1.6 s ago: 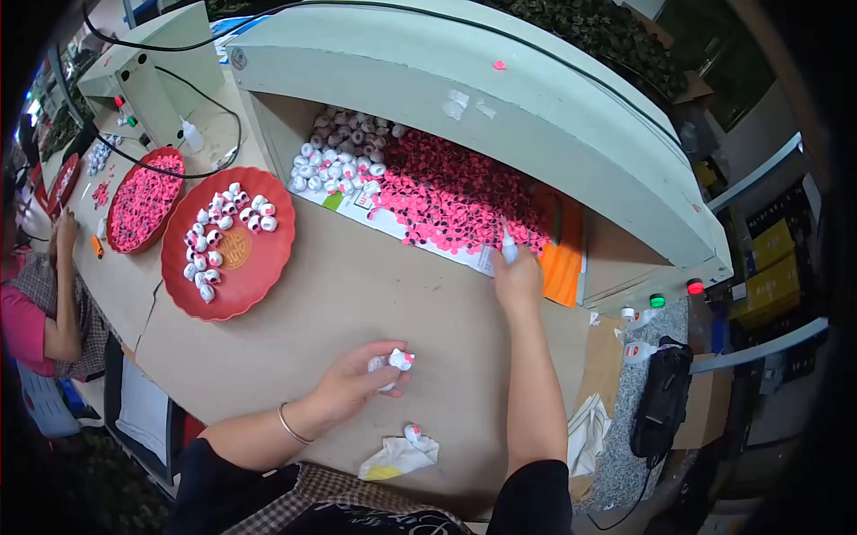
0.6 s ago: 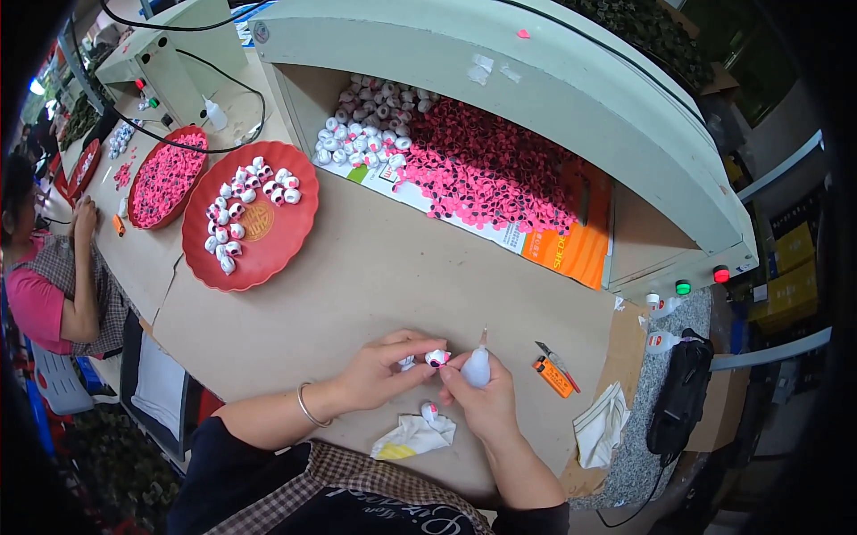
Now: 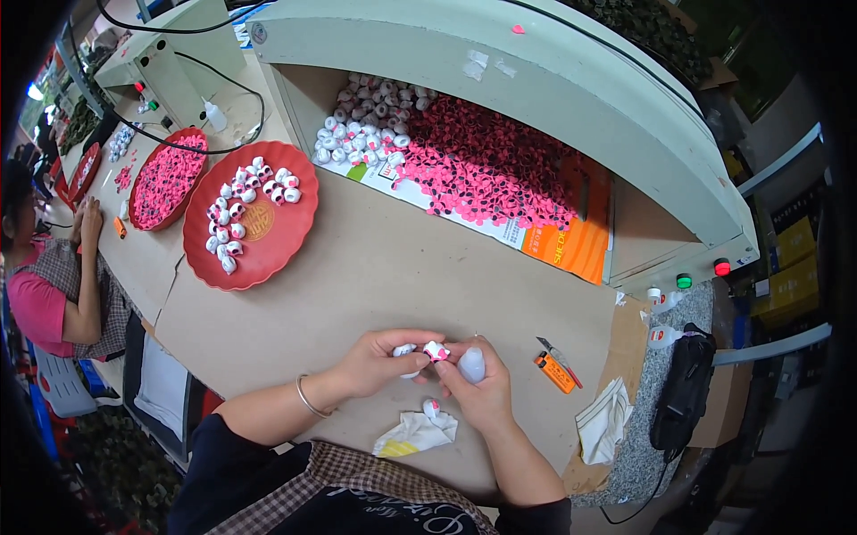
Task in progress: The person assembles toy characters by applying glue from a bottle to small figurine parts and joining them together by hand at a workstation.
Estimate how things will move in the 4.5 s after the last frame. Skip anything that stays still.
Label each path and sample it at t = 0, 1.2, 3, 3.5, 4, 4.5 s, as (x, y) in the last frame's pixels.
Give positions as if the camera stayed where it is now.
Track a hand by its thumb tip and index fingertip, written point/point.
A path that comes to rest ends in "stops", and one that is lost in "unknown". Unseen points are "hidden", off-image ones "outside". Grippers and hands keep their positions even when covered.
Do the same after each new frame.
small translucent glue bottle: (471, 364) (453, 372) hidden (487, 368) stops
white cat figurine with pink bow: (435, 350) (254, 236) stops
white cat figurine with pink bow: (431, 407) hidden (426, 332) stops
left hand: (424, 358)/(442, 337) (429, 354)/(446, 343) (414, 342)/(427, 318) (416, 344)/(430, 322) (416, 342)/(428, 318) (421, 349)/(432, 324)

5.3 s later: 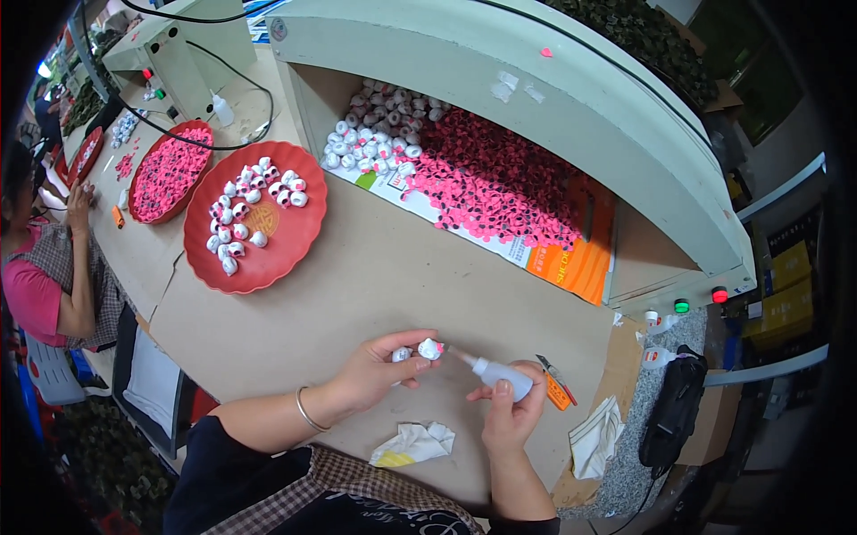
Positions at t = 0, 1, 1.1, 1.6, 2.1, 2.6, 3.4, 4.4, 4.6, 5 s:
small translucent glue bottle: (501, 377) (541, 310) (533, 366) (482, 385) (473, 386) (487, 374) (492, 362) (488, 375) stops
white cat figurine with pink bow: (430, 349) (428, 354) (432, 357) (442, 369) (438, 366) (430, 347) (287, 217) stops
white cat figurine with pink bow: (400, 354) (396, 358) (402, 360) (408, 373) (408, 366) (407, 365) (410, 342) (426, 344) stops
small pink and black toy part: hidden (505, 303) (489, 354) (442, 376) (442, 372) (431, 353) hidden hidden hidden hidden
left hand: (423, 363)/(432, 335) (421, 368)/(435, 340) (424, 370)/(438, 342) (430, 383)/(449, 358) (428, 375)/(444, 355) (415, 344)/(436, 337) (401, 333)/(425, 337) (415, 350)/(432, 332) stops
right hand: (501, 382)/(511, 369) (516, 311)/(519, 311) (500, 358)/(503, 355) (448, 381)/(455, 379) (443, 375)/(451, 366) (456, 366)/(460, 354) (479, 367)/(497, 333) (484, 383)/(494, 368) (488, 384)/(497, 368) (491, 387)/(499, 371)

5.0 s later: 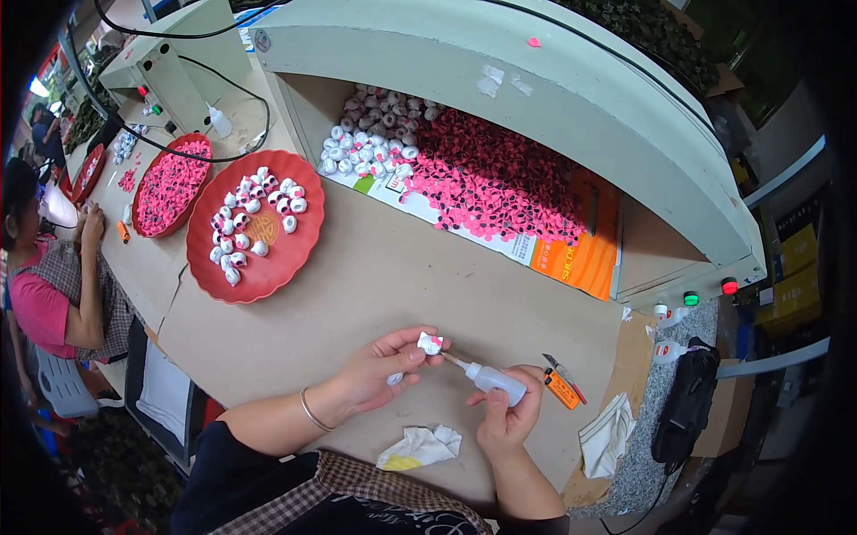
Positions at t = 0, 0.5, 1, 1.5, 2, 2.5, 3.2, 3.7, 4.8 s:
small translucent glue bottle: (495, 383) (498, 382) (491, 383) (497, 385) (496, 385) (492, 387) (546, 300) (526, 291) (481, 383)
white cat figurine with pink bow: (430, 344) (432, 345) (433, 347) (431, 345) (434, 351) (433, 349) (430, 348) (434, 352) (443, 367)
left hand: (418, 352)/(435, 332) (420, 354)/(436, 333) (422, 355)/(439, 334) (420, 355)/(434, 332) (426, 364)/(437, 336) (425, 364)/(437, 336) (422, 364)/(434, 335) (423, 366)/(436, 337) (434, 379)/(451, 356)
right hand: (498, 390)/(506, 373) (499, 387)/(507, 372) (492, 388)/(500, 373) (492, 389)/(502, 375) (498, 390)/(503, 373) (493, 390)/(498, 376) (523, 294)/(530, 287) (508, 292)/(512, 289) (450, 376)/(457, 367)

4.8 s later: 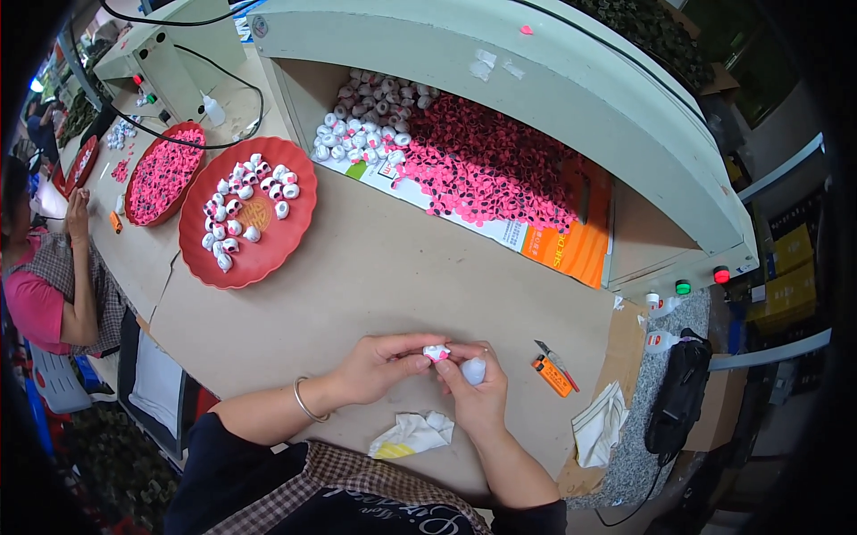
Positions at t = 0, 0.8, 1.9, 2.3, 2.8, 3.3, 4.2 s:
small translucent glue bottle: (473, 369) (467, 357) (464, 355) (463, 355) (466, 347) (512, 332) (418, 273)
white cat figurine with pink bow: hidden hidden hidden hidden hidden (404, 287) (380, 310)
handful of white figurines: hidden hidden hidden hidden (415, 166) (383, 323) (356, 351)
left hand: (426, 366)/(443, 342) (417, 350)/(433, 334) (433, 91)/(438, 77) (409, 65)/(413, 59) (417, 134)/(430, 137) (391, 281)/(409, 287) (370, 314)/(384, 301)
right hand: (442, 363)/(448, 353) (438, 357)/(442, 347) (443, 356)/(445, 339) (443, 356)/(444, 340) (443, 350)/(446, 333) (496, 333)/(509, 309) (427, 279)/(424, 259)

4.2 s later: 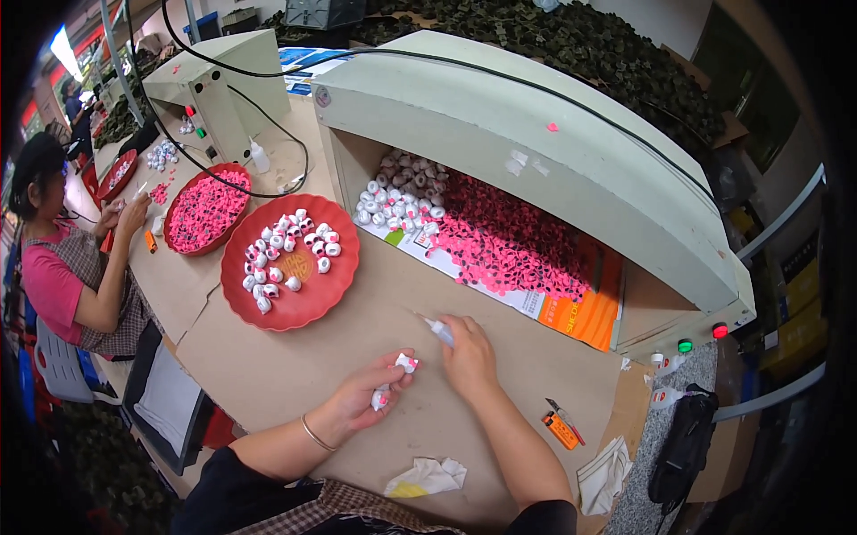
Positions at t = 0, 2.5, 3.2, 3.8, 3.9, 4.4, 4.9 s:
small translucent glue bottle: (442, 332) (498, 421) (504, 423) (499, 423) (499, 422) (503, 424) (555, 387)
white cat figurine with pink bow: (406, 362) (447, 388) (447, 390) (450, 392) (450, 392) (448, 391) (435, 369)
handful of white figurines: (380, 397) (416, 407) (416, 406) (420, 406) (419, 406) (419, 406) (405, 404)
left hand: (397, 365)/(410, 355) (438, 397)/(449, 378) (439, 399)/(448, 378) (444, 403)/(453, 381) (444, 404)/(453, 381) (443, 404)/(451, 379) (427, 374)/(438, 368)
right hand: (449, 338)/(448, 320) (496, 424)/(506, 412) (502, 426)/(511, 414) (498, 424)/(504, 414) (499, 425)/(506, 414) (500, 424)/(507, 415) (541, 383)/(553, 369)

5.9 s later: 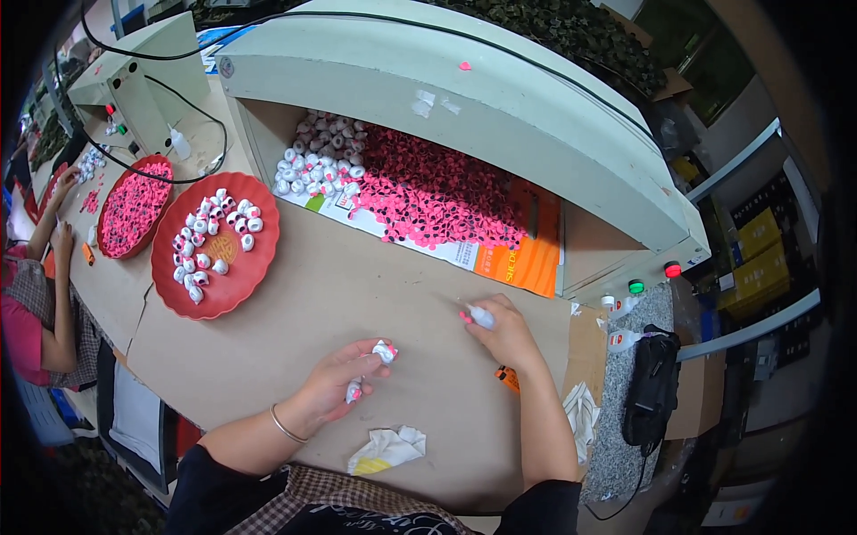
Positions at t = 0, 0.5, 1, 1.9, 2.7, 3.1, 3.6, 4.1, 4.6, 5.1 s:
small translucent glue bottle: (481, 317) (479, 381) (446, 387) (445, 392) (437, 389) (441, 372) (453, 367) (454, 357) (441, 381) (469, 384)
white cat figurine with pink bow: (384, 352) (395, 361) (404, 372) (402, 372) (403, 374) (404, 365) (357, 332) (211, 286) stops
handful of white figurines: (354, 389) (369, 370) (374, 381) (375, 380) (369, 379) (368, 382) (346, 370) (352, 360) (381, 369) (373, 374)
small pink and black toy part: (465, 317) (438, 378) (410, 382) (411, 381) (409, 382) (409, 372) hidden hidden hidden hidden
left hand: (373, 358)/(387, 345) (393, 376)/(400, 354) (399, 391)/(408, 365) (398, 388)/(411, 361) (392, 385)/(404, 368) (396, 375)/(408, 360) (357, 338)/(376, 335) (353, 332)/(371, 328) (393, 375)/(403, 350) (381, 358)/(398, 349)
right hand: (476, 318)/(480, 307) (449, 381)/(452, 377) (416, 384)/(422, 382) (415, 387)/(418, 375) (408, 388)/(412, 376) (413, 379)/(414, 369) (429, 370)/(428, 362) (441, 364)/(450, 339) (426, 387)/(440, 354) (470, 390)/(473, 375)

